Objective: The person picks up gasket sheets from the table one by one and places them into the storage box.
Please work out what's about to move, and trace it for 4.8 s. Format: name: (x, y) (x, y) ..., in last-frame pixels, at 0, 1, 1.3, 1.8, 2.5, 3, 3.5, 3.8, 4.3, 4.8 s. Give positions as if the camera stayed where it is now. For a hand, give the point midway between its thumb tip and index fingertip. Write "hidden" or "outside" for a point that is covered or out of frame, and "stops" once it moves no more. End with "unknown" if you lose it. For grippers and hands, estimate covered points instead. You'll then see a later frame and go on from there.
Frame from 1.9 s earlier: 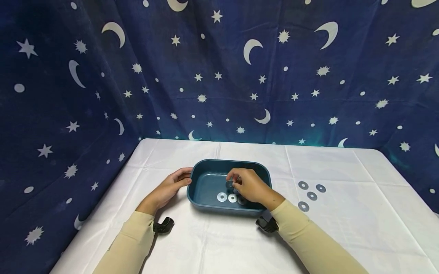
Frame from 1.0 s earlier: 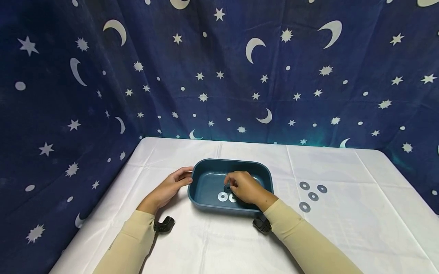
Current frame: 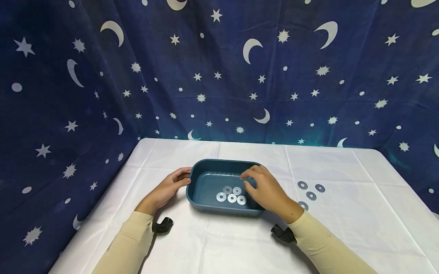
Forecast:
metal washer: (303, 185) (303, 185) (303, 185) (303, 185) (303, 189) (302, 189) (297, 192) (293, 189) (275, 178) (251, 176)
right hand: (244, 181) (295, 177) (304, 180) (306, 186) (307, 191) (305, 190) (300, 190) (296, 188) (276, 177) (252, 176)

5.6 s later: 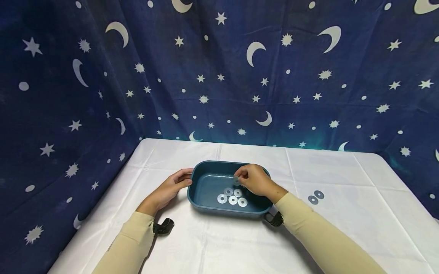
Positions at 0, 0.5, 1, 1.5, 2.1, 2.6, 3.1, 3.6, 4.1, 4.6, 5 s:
metal washer: hidden hidden hidden hidden hidden (304, 207) (304, 209) (305, 209) (302, 208) (288, 195) (270, 190)
right hand: (238, 179) (237, 181) (237, 180) (255, 180) (293, 193) (304, 210) (306, 212) (307, 212) (305, 208) (290, 194) (271, 190)

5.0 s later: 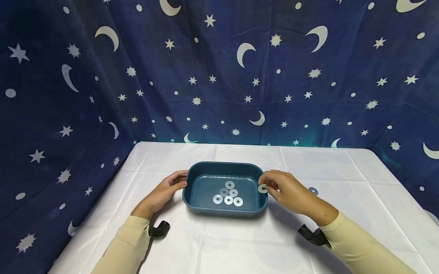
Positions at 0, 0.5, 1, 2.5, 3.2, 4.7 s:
metal washer: (263, 189) (249, 185) (242, 187) stops
right hand: (265, 189) (250, 185) (243, 184) (239, 182) (276, 185) (310, 198)

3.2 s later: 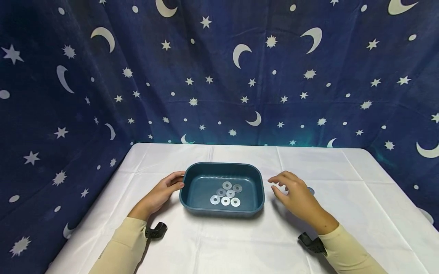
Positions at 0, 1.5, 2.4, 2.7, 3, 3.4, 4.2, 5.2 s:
metal washer: hidden (304, 195) (302, 196) (290, 194) (276, 184) (256, 184) (240, 192) (242, 196)
right hand: (272, 185) (306, 198) (305, 196) (292, 192) (277, 185) (257, 185) (241, 191) (243, 193)

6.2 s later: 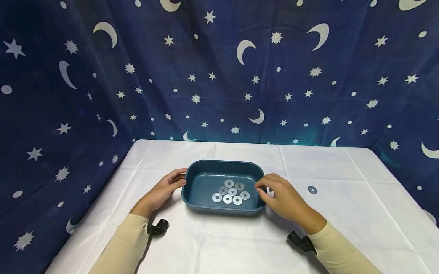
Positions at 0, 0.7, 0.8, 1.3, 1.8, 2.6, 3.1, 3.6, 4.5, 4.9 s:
metal washer: (312, 190) hidden hidden hidden (312, 189) (312, 190) (309, 190) (303, 188) (270, 184) (252, 182)
right hand: (258, 190) (293, 181) (297, 181) (311, 185) (315, 191) (316, 190) (313, 189) (306, 187) (274, 184) (253, 182)

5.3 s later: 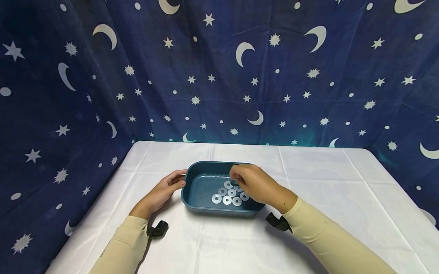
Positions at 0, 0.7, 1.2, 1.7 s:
metal washer: (235, 182) (218, 179) (214, 183) (212, 190)
right hand: (235, 181) (219, 178) (214, 181) (213, 188)

